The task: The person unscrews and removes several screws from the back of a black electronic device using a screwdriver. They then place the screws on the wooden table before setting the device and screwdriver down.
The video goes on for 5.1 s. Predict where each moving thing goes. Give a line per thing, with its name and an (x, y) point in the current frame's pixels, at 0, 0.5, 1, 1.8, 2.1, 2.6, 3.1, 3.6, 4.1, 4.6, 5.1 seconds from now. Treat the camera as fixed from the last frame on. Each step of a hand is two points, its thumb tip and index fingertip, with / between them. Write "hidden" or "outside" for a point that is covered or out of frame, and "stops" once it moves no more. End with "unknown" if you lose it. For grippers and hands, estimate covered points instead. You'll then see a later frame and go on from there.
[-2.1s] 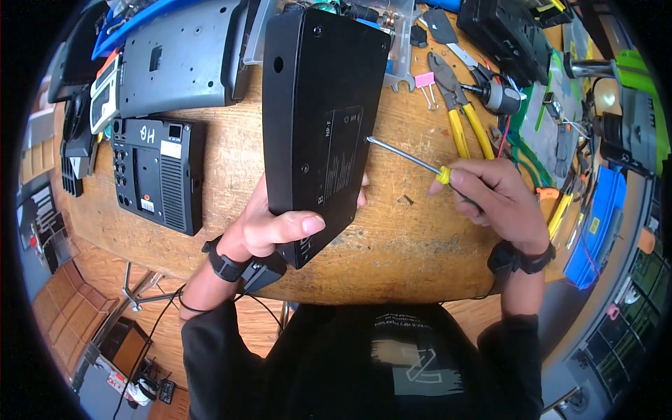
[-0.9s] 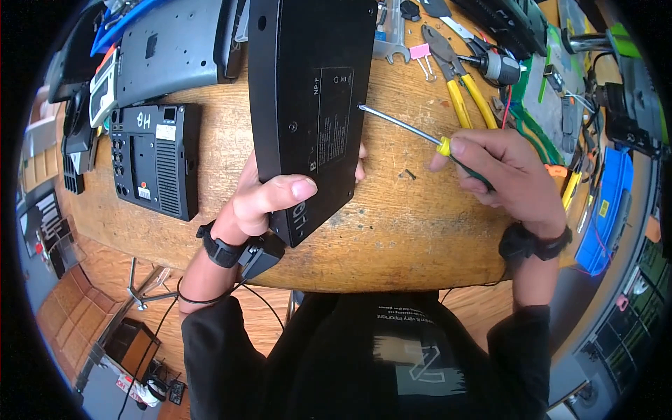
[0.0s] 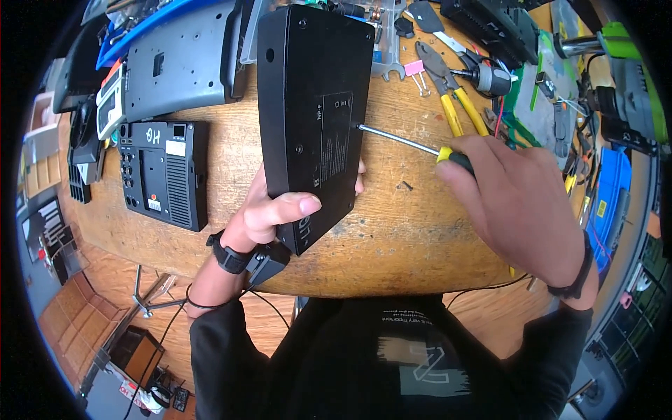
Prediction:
yellow and green handled screwdriver: (443, 154) (445, 152) (445, 158) (445, 156) (446, 152) (448, 150) (450, 145) (448, 117) (392, 119) (390, 114) (436, 151)
small black screw: (357, 126) (357, 125) (358, 128) (369, 136) (368, 132) (367, 129) (364, 128) (363, 128) (359, 132) (361, 130) (412, 159)
right hand: (459, 178)/(468, 162) (464, 176)/(471, 153) (461, 179)/(465, 154) (463, 175)/(466, 146) (467, 177)/(468, 150) (471, 172)/(471, 145) (468, 166)/(467, 137) (423, 134)/(443, 117) (364, 145)/(373, 132) (364, 140)/(373, 130) (418, 167)/(436, 164)

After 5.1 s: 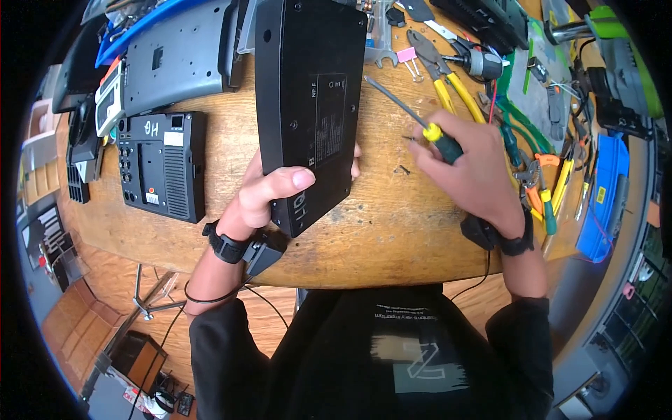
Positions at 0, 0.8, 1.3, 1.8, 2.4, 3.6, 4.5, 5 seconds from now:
yellow and green handled screwdriver: (432, 131) (476, 100) (461, 61) (457, 52) (459, 51) (456, 56) (465, 40) (470, 48)
small black screw: (407, 138) (399, 174) stops
small black screw: (361, 23) (364, 24) (366, 22) (364, 22) (365, 23) (368, 24) (375, 21) (382, 26)
small black screw: (297, 6) (301, 18) (303, 13) (303, 14) (302, 19) (302, 9) (312, 15) (318, 8)
right hand: (414, 147)/(432, 144) (470, 122)/(467, 107) (464, 67)/(457, 64) (459, 59)/(454, 58) (461, 56)/(456, 59) (460, 63)/(449, 68) (481, 55)/(482, 36) (488, 65)/(490, 43)

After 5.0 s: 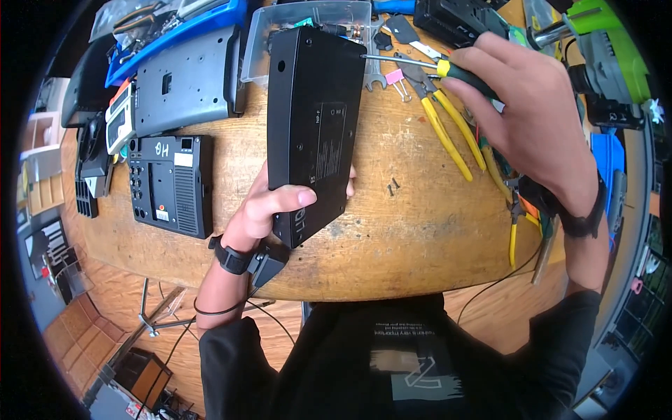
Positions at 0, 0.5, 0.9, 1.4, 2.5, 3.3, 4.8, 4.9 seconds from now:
yellow and green handled screwdriver: (442, 67) (444, 69) (447, 63) (446, 61) (451, 67) (391, 41) (452, 185) (440, 191)
small black screw: (362, 56) (365, 56) (364, 52) (362, 50) (365, 53) (364, 55) (388, 191) (388, 191)
right hand: (459, 81)/(460, 60) (460, 85)/(459, 55) (466, 74)/(470, 53) (467, 77)/(468, 51) (458, 73)/(462, 53) (371, 60)/(376, 50) (450, 200)/(433, 195) (441, 202)/(425, 200)

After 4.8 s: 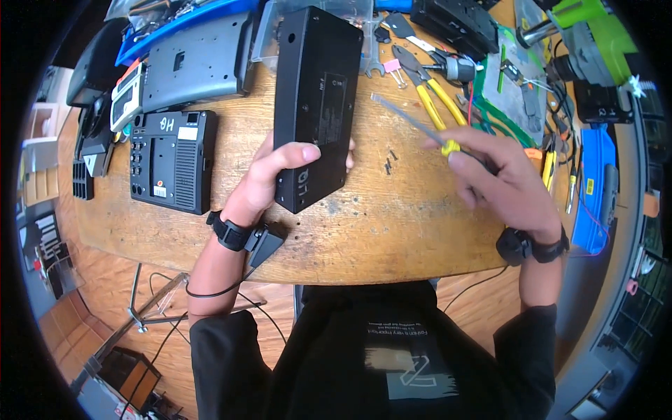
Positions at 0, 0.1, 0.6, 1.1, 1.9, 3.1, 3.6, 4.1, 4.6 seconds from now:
yellow and green handled screwdriver: (448, 147) (438, 152) (401, 132) (398, 127) (408, 124) stops
small black screw: (316, 18) (316, 18) (317, 20) (322, 24) (327, 21) (330, 23) (332, 27) (328, 21) (327, 22)
right hand: (447, 158)/(431, 160) (439, 159)/(424, 164) (408, 138)/(406, 149) (405, 126)/(399, 144) (414, 128)/(416, 144) (428, 142)/(422, 108) (432, 138)/(418, 96) (431, 139)/(422, 103) (428, 141)/(436, 110)

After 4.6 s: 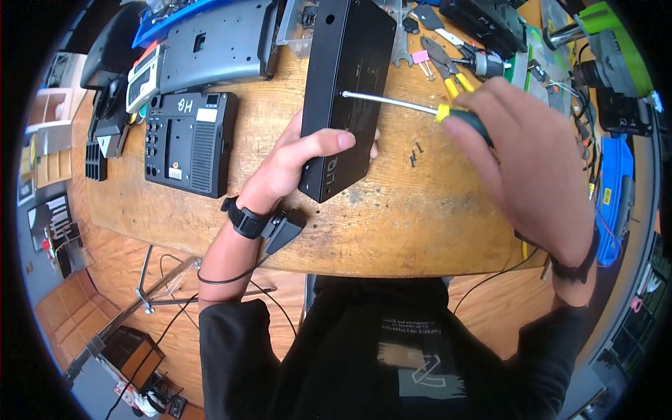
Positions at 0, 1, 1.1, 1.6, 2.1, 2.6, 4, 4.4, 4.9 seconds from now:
black rectangular electronic device: (346, 92) (347, 85) (347, 85) (346, 85) (344, 87) (344, 84) (342, 86) (390, 157) (417, 259)
yellow and green handled screwdriver: (443, 112) (442, 97) (442, 96) (448, 104) (386, 79) (363, 82) (459, 146) (473, 177) (481, 217)
small black screw: (342, 93) (337, 89) (337, 88) (342, 92) (349, 97) (347, 93) (414, 164) stops
small black screw: (358, 7) (356, 10) (356, 10) (358, 6) (361, 4) (364, 5) (345, 4) (379, 63) (400, 190)
left hand: (347, 137)/(371, 124) (344, 143)/(370, 116) (345, 142)/(369, 116) (347, 141)/(369, 117) (351, 140)/(366, 113) (355, 145)/(365, 109) (345, 141)/(371, 116) (383, 232)/(412, 183) (351, 251)/(420, 242)
right hand: (460, 135)/(470, 104) (474, 119)/(461, 78) (473, 116)/(457, 72) (467, 121)/(469, 98) (364, 114)/(377, 92) (355, 107)/(364, 88) (442, 155)/(452, 161) (462, 183)/(447, 183) (457, 227)/(449, 239)

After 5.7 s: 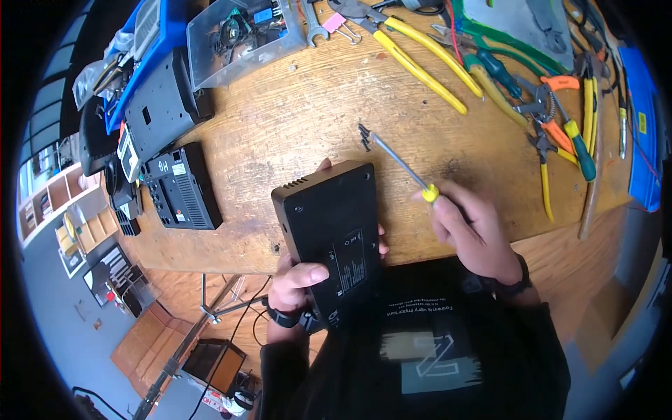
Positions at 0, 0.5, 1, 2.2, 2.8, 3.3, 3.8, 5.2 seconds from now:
black rectangular electronic device: (334, 239) (326, 216) (329, 215) (344, 219) (347, 218) (348, 217) (341, 221) hidden
yellow and green handled screwdriver: (429, 192) (413, 221) (416, 223) (451, 229) (464, 218) (468, 216) (461, 226) (468, 204)
small black screw: (298, 209) (327, 190) (333, 193) (358, 200) (366, 191) (367, 192) (359, 195) (359, 185)
left hand: (321, 273)/(363, 208) (334, 251)/(335, 186) (344, 256)/(322, 174) (356, 261)/(346, 167) (361, 259)/(343, 173) (361, 257)/(342, 169) (362, 261)/(345, 185) unknown
right hand: (430, 203)/(420, 205) (418, 221)/(414, 243) (420, 220)/(423, 250) (451, 250)/(455, 236) (461, 241)/(477, 209) (466, 237)/(477, 195) (476, 245)/(471, 216) (483, 228)/(481, 189)

